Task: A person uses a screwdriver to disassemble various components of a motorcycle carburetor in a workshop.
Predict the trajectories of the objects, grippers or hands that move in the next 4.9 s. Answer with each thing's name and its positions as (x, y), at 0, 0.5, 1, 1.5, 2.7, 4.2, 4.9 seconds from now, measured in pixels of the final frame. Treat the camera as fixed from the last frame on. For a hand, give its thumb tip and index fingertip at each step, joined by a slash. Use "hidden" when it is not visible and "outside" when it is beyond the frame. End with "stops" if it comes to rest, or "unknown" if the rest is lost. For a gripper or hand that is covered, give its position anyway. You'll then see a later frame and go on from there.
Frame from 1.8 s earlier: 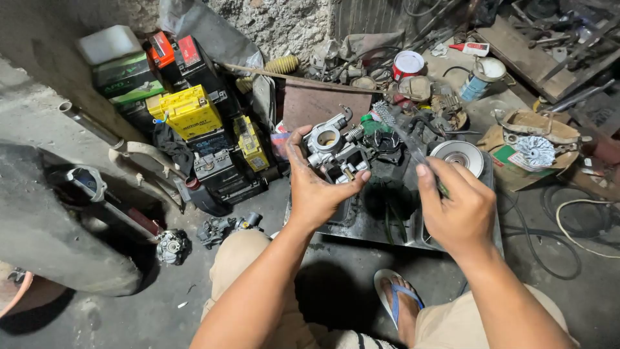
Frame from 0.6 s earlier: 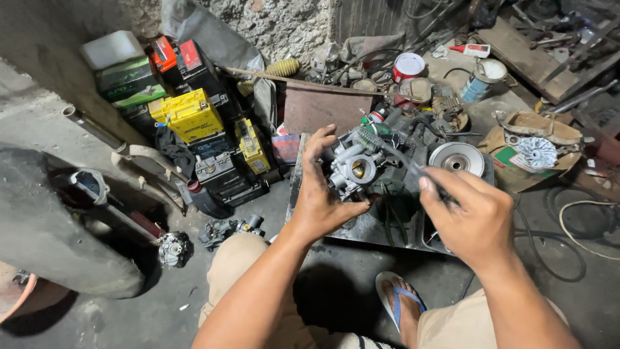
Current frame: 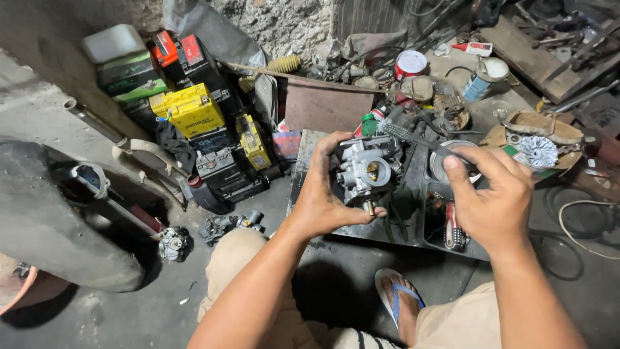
silver metal carburetor body: (366, 170) (375, 185) (370, 183) (373, 190) (366, 179) (364, 172) (353, 163)
green-handled cleaning brush: (432, 146) (430, 164) (426, 163) (420, 168) (417, 167) (429, 179) (459, 143)
left hand: (381, 211)/(349, 137) (384, 228)/(361, 152) (380, 226)/(358, 152) (383, 232)/(359, 158) (376, 221)/(354, 137) (373, 215)/(341, 142) (358, 199)/(336, 135)
right hand: (451, 159)/(454, 153) (445, 160)/(453, 168) (440, 164)/(448, 162) (427, 172)/(441, 169) (436, 172)/(451, 167) (438, 178)/(451, 178) (478, 148)/(483, 154)

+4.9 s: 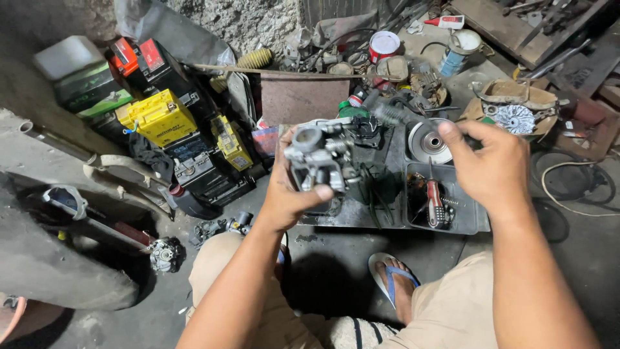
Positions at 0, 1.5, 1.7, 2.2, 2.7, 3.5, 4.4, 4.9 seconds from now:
silver metal carburetor body: (320, 155) (279, 137) (278, 138) (276, 137) (282, 134) (300, 141) (275, 143) (280, 137)
green-handled cleaning brush: (426, 122) (350, 199) (353, 201) (368, 148) (355, 155) (359, 158) (358, 162) (351, 162)
left hand: (327, 191)/(301, 129) (233, 138)/(298, 140) (227, 140)/(295, 141) (231, 143)/(296, 140) (263, 142)/(288, 136) (283, 146)/(302, 151) (227, 147)/(285, 145) (249, 146)/(272, 128)
right hand: (444, 126)/(451, 131) (362, 202)/(367, 204) (360, 204)/(369, 204) (381, 158)/(381, 162) (368, 169)/(372, 165) (367, 167)/(369, 166) (377, 183)/(386, 168) (372, 184)/(373, 172)

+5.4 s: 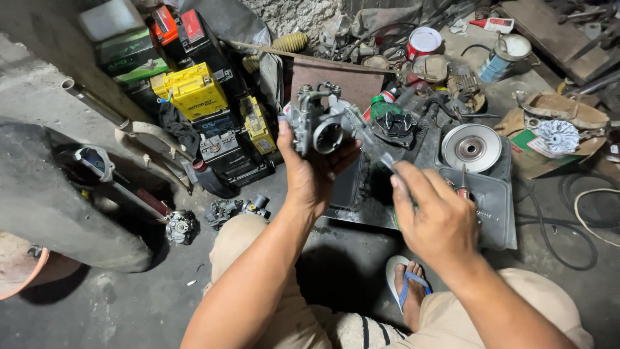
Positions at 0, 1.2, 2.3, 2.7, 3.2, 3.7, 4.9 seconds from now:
silver metal carburetor body: (322, 123) (327, 123) (330, 125) (354, 137) (322, 119) (311, 114) (339, 121)
green-handled cleaning brush: (384, 157) (390, 167) (398, 169) (401, 165) (399, 164) (380, 170) (410, 156)
left hand: (277, 125)/(339, 125) (282, 118)/(334, 131) (288, 125)/(342, 120) (351, 143)/(350, 134) (281, 118)/(334, 120) (271, 121)/(331, 116) (318, 124)/(340, 114)
right hand: (397, 179)/(394, 168) (402, 182)/(399, 177) (415, 193)/(410, 181) (405, 182)/(400, 175) (414, 190)/(410, 181) (392, 190)/(385, 186) (423, 176)/(415, 175)

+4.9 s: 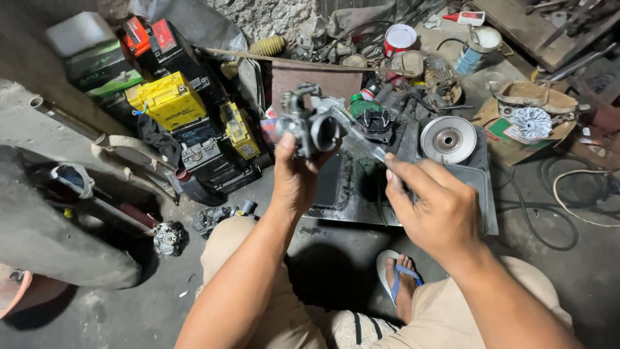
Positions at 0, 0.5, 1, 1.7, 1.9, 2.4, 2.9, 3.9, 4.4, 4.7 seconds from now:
silver metal carburetor body: (310, 123) (324, 138) (315, 131) (301, 126) (281, 125) (294, 131) (296, 132) (301, 130) (299, 132) (296, 130)
green-handled cleaning brush: (378, 153) (379, 157) (373, 155) (363, 151) (350, 170) (353, 161) (346, 174) stops
left hand: (289, 127)/(312, 116) (323, 144)/(325, 135) (297, 126)/(313, 129) (260, 124)/(312, 123) (242, 122)/(304, 118) (252, 126)/(318, 130) (250, 126)/(314, 134) (262, 123)/(313, 133) (261, 120)/(307, 131) (258, 119)/(309, 129)
right hand: (392, 171)/(385, 171) (392, 171)/(385, 171) (388, 175)/(380, 171) (372, 169)/(366, 161) (363, 189)/(359, 183) (366, 182)/(359, 173) (360, 191)/(352, 187) (368, 194)/(358, 186) (366, 196)/(360, 189) (369, 194)/(356, 182)

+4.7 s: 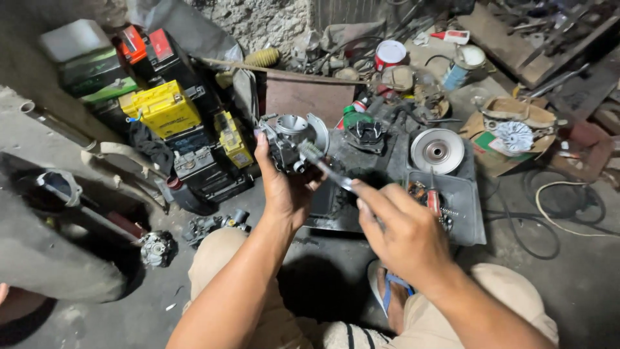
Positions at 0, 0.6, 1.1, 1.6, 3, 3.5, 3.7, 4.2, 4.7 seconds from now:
green-handled cleaning brush: (344, 181) (342, 182) (339, 181) (338, 187) (336, 199) (342, 195) (331, 191) (356, 173) (367, 171)
left hand: (256, 129)/(304, 139) (258, 132)/(299, 140) (257, 134)/(317, 144) (253, 138)/(313, 146) (259, 142)/(314, 142) (246, 140)/(308, 140) (252, 143)/(313, 142) (257, 139)/(305, 133) (269, 141)/(307, 148)
right hand: (364, 204)/(351, 192) (362, 205)/(353, 195) (354, 196)/(345, 185) (366, 203)/(353, 196) (362, 219)/(347, 198) (365, 213)/(353, 192) (354, 203)/(342, 187) (375, 190)/(368, 173) (385, 185)/(377, 171)

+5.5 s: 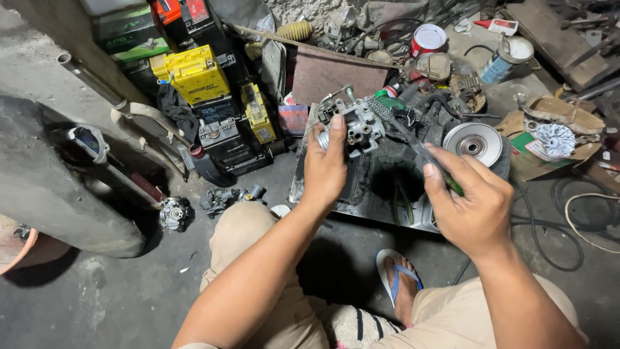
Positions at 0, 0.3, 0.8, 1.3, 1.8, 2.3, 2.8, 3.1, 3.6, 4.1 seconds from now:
silver metal carburetor body: (351, 126) (355, 130) (367, 140) (362, 135) (358, 119) (371, 129) (364, 124) (363, 121) (367, 124) (367, 125)
green-handled cleaning brush: (420, 150) (419, 157) (429, 147) (446, 146) (454, 131) (441, 135) (439, 134) (441, 133) (442, 129) (448, 126)
left hand: (336, 120)/(325, 123) (329, 120)/(325, 115) (340, 123)/(343, 126) (340, 112)/(335, 119) (343, 92)/(325, 94) (358, 101)/(322, 101) (349, 97)/(317, 99) (348, 93)/(317, 98) (351, 97)/(320, 98) (351, 98)/(320, 98)
right hand: (431, 167)/(430, 148) (435, 171)/(432, 154) (442, 165)/(443, 145) (465, 159)/(461, 145) (468, 144)/(465, 128) (454, 149)/(451, 134) (455, 148)/(450, 133) (457, 148)/(451, 134) (459, 146)/(455, 132) (465, 142)/(463, 127)

